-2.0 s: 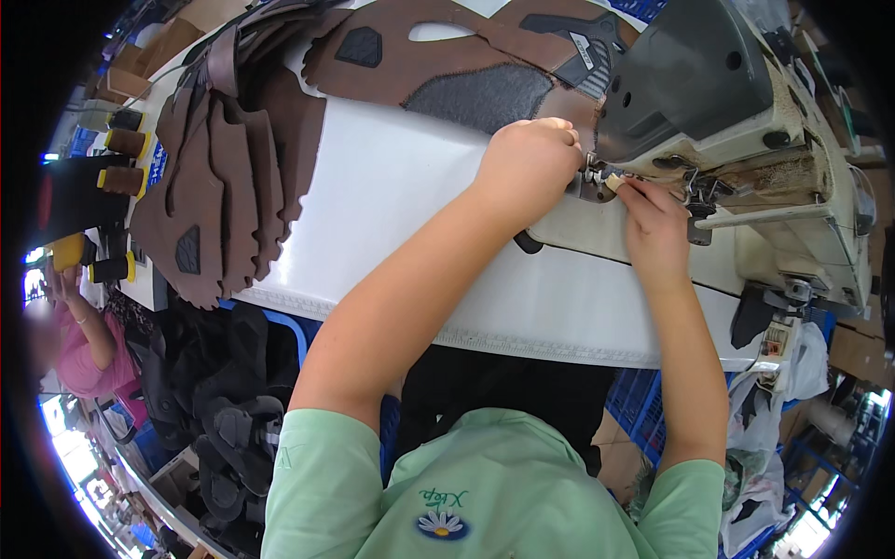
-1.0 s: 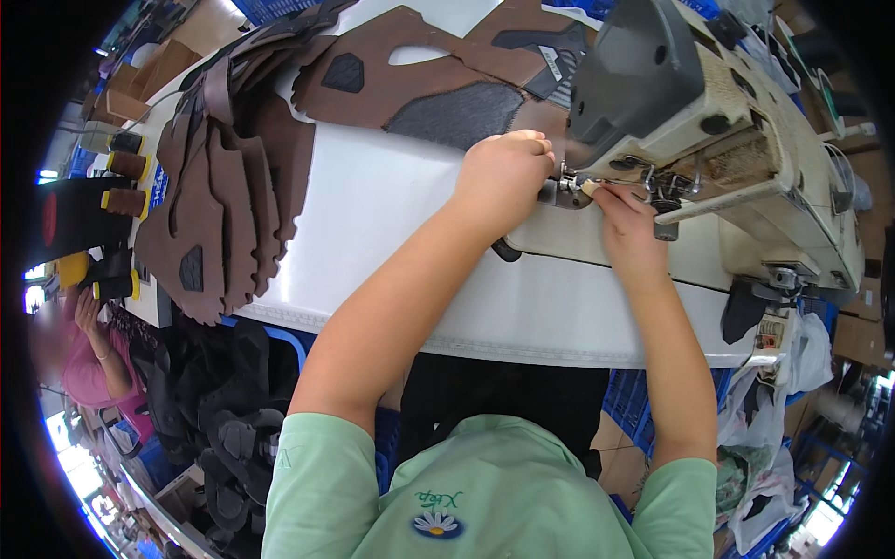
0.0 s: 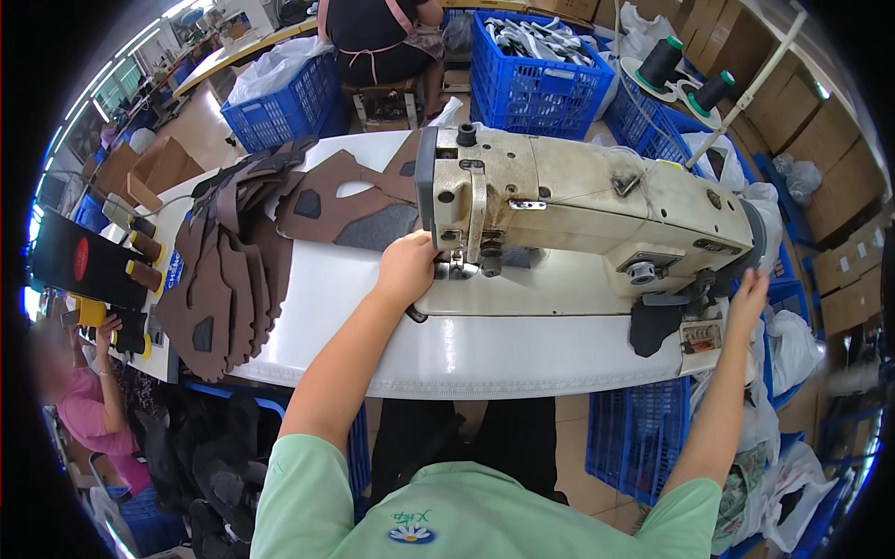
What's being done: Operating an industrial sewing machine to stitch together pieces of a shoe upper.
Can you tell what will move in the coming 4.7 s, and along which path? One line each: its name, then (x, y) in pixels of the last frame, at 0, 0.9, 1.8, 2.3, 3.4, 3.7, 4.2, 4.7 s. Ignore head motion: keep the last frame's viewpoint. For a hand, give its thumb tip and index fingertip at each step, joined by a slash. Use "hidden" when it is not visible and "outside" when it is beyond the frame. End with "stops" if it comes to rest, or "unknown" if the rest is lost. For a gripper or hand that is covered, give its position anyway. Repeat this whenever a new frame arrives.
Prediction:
brown shoe upper with dark panels: (380, 200) (345, 207) (374, 194) (385, 192) (385, 193) (382, 192) (376, 178) (377, 178)
orange thread snips: (703, 341) (689, 344) (688, 358) (518, 384) (434, 280) (436, 302) (410, 308) (423, 269)
left hand: (427, 256)/(442, 247) (411, 253)/(424, 243) (422, 248)/(434, 233) (437, 250)/(445, 234) (433, 257)/(457, 238) (436, 255)/(459, 238) (401, 226)/(414, 203) (399, 228)/(411, 201)
right hand: (750, 264)/(754, 262) (694, 352)/(690, 339) (691, 359)/(694, 352) (539, 374)/(532, 365) (429, 261)/(502, 213) (442, 294)/(456, 271) (420, 284)/(409, 288) (442, 245)/(423, 251)

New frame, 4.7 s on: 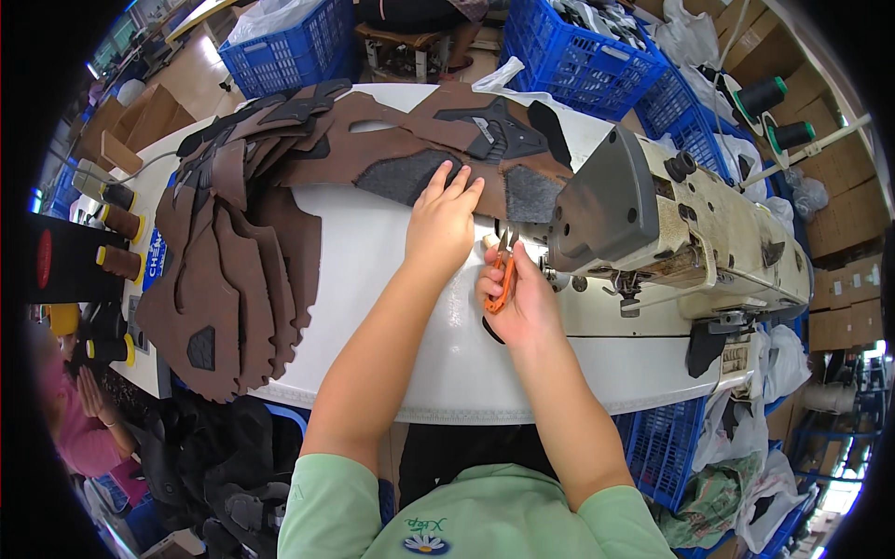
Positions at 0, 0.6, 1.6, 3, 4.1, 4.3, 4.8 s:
brown shoe upper with dark panels: (436, 145) (448, 149) (319, 24) hidden (432, 177) (440, 202) (462, 223)
orange thread snips: (502, 274) (499, 271) (599, 504) hidden (662, 348) stops
left hand: (460, 212)/(478, 180) (463, 210)/(476, 183) (88, 127)/(159, 71) (158, 92)/(167, 8) (495, 252)/(511, 246) (494, 272)/(518, 255) (488, 298)/(527, 269)
right hand: (520, 243)/(498, 249) (518, 239)/(501, 246) (609, 517)/(575, 491) (653, 357)/(654, 333) (582, 273)/(573, 270) (581, 284)/(574, 280) (574, 290)/(560, 275)

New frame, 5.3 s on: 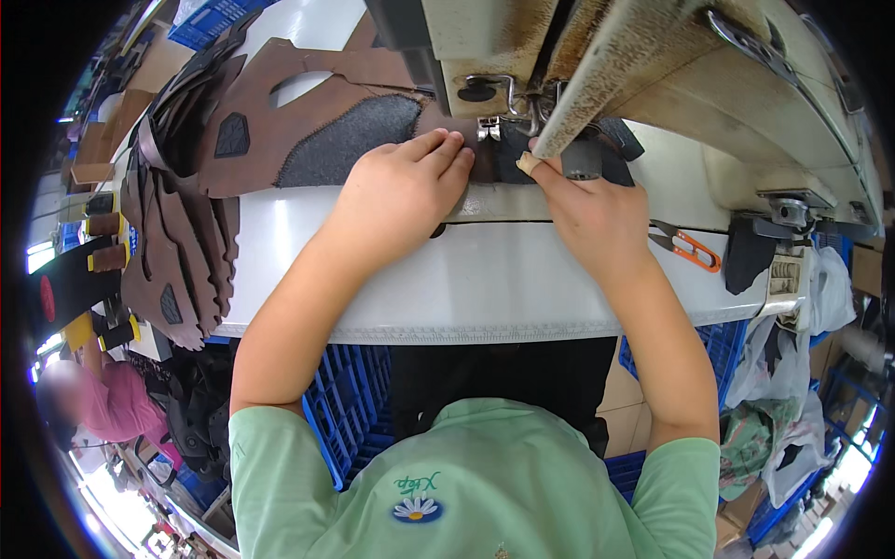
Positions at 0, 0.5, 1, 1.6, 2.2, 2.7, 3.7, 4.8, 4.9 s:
brown shoe upper with dark panels: (385, 105) (373, 97) (364, 87) (337, 99) (331, 89) (361, 81) (330, 78) (322, 77) (320, 76)
left hand: (442, 185)/(462, 152) (450, 179)/(460, 149) (456, 170)/(463, 148) (448, 172)/(458, 150) (448, 166)/(458, 144) (449, 167)/(460, 141) (445, 154)/(456, 132) stops
right hand: (554, 183)/(528, 165) (550, 180)/(529, 164) (554, 185)/(535, 169) (551, 194)/(542, 180) (552, 198)/(542, 187) (556, 188)/(540, 178) (543, 170)/(539, 164) stops

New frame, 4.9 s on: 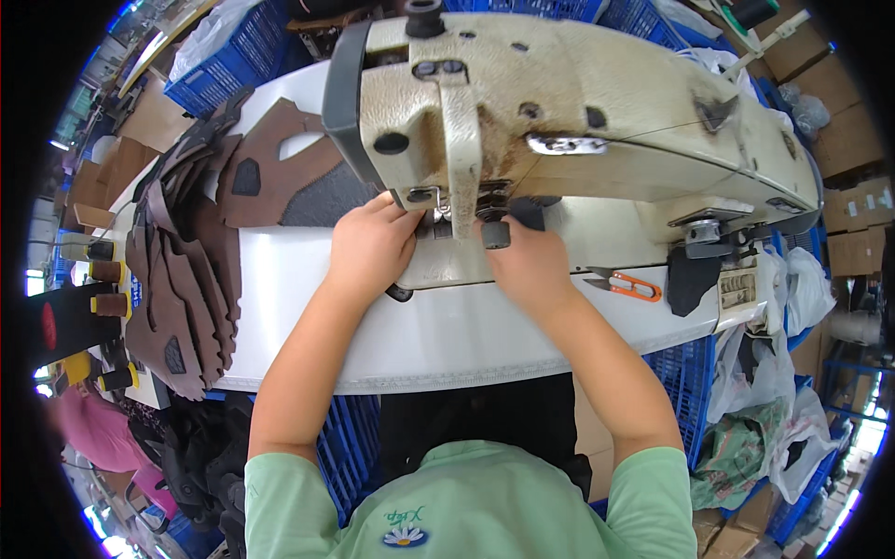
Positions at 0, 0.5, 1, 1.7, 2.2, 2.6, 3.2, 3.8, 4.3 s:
brown shoe upper with dark panels: (308, 168) (294, 168) (297, 171) (289, 177) (288, 172) (304, 167) (331, 156) (327, 118) (335, 107)
orange thread snips: (626, 285) (613, 279) (601, 289) (806, 180) (793, 223) (726, 216) (432, 227) (405, 311) (425, 227)
gray sewing machine handwheel: (807, 196) (807, 196) (807, 196) (780, 184) (784, 185) (815, 194) (815, 194) (815, 194) hidden
left hand: (406, 230)/(418, 211) (396, 229)/(413, 203) (397, 226)/(416, 207) (395, 229)/(409, 214) (398, 227)/(412, 212) (402, 227)/(426, 202) (435, 216)/(440, 196) (397, 169)/(404, 147) (385, 155)/(398, 133)
right hand: (489, 245)/(484, 237) (647, 307)/(645, 284) (617, 298)/(619, 286) (796, 167)/(796, 172) (792, 207)/(787, 210) (697, 332)/(690, 325) (393, 235)/(455, 164) (376, 332)/(376, 295) (423, 190)/(400, 199)

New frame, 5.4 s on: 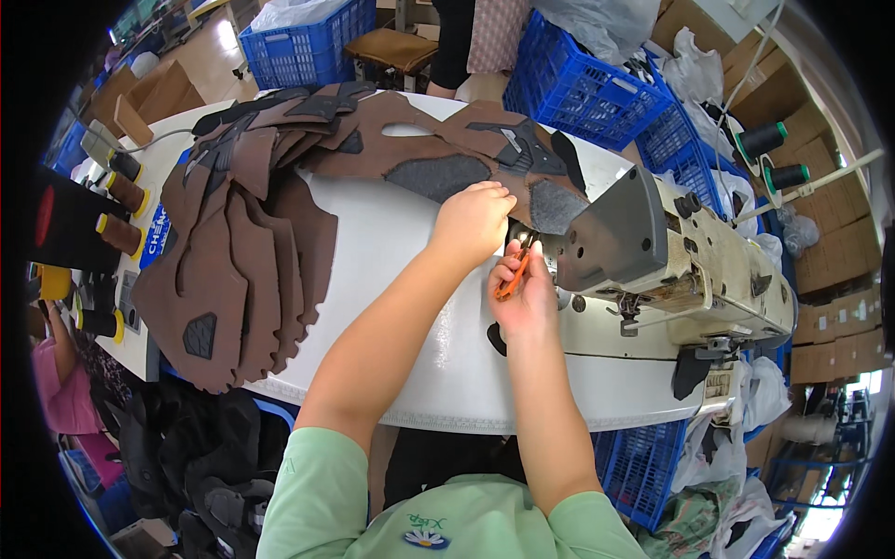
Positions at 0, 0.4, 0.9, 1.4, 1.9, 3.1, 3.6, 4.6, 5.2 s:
brown shoe upper with dark panels: (454, 151) (455, 151) (458, 153) (457, 152) (458, 154) (459, 155) (461, 155) hidden (424, 443)
orange thread snips: (515, 273) (515, 265) (523, 287) (519, 280) (516, 277) (508, 268) (500, 295) (577, 531) (550, 531)
left hand: (497, 217)/(508, 199) (497, 217)/(507, 200) (488, 224)/(514, 216) (488, 234)/(509, 224) (484, 234)/(507, 223) (482, 230)/(501, 224) (483, 227)/(503, 214) unknown
right hand: (538, 245)/(519, 244) (539, 233)/(520, 235) (542, 258)/(523, 260) (532, 252)/(514, 242) (530, 251)/(511, 241) (527, 241)/(512, 238) (514, 264)/(496, 274) (597, 539)/(566, 512) (556, 540)/(559, 524)

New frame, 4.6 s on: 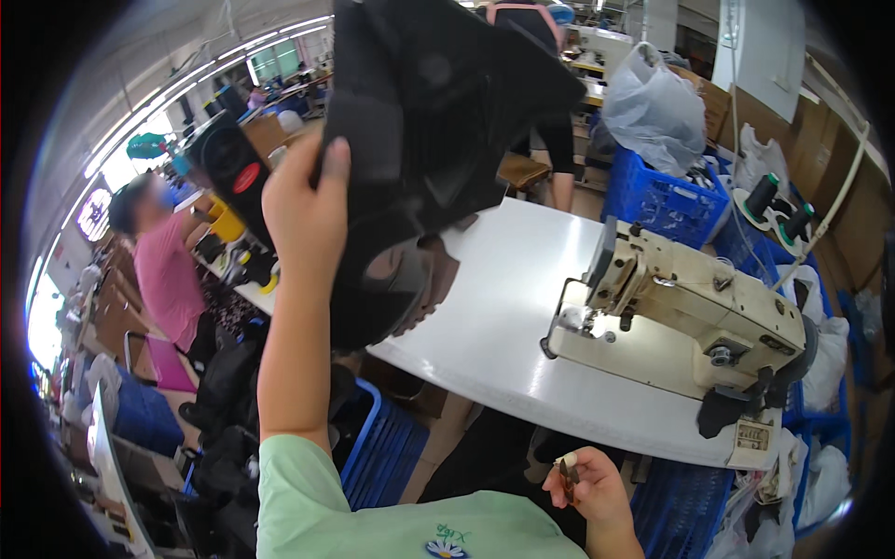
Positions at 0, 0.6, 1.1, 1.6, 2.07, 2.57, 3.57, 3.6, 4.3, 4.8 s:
brown shoe upper with dark panels: (427, 140) (472, 390) (469, 392) (471, 392) (476, 368) (485, 369) (471, 363) stops
orange thread snips: (568, 479) (541, 458) (502, 429) (498, 428) (524, 430) (505, 408) (545, 383) stops
left hand: (341, 152)/(333, 145) (443, 455)/(466, 432) (451, 461)/(473, 439) (456, 459)/(473, 439) (451, 408)/(458, 396) (458, 412)/(464, 398) (429, 424)/(433, 411) stops
right hand: (584, 489)/(562, 460) (546, 476)/(549, 447) (515, 442)/(515, 430) (512, 439)/(514, 434) (535, 447)/(540, 423) (513, 416)/(523, 417) (537, 397)/(557, 374) stops

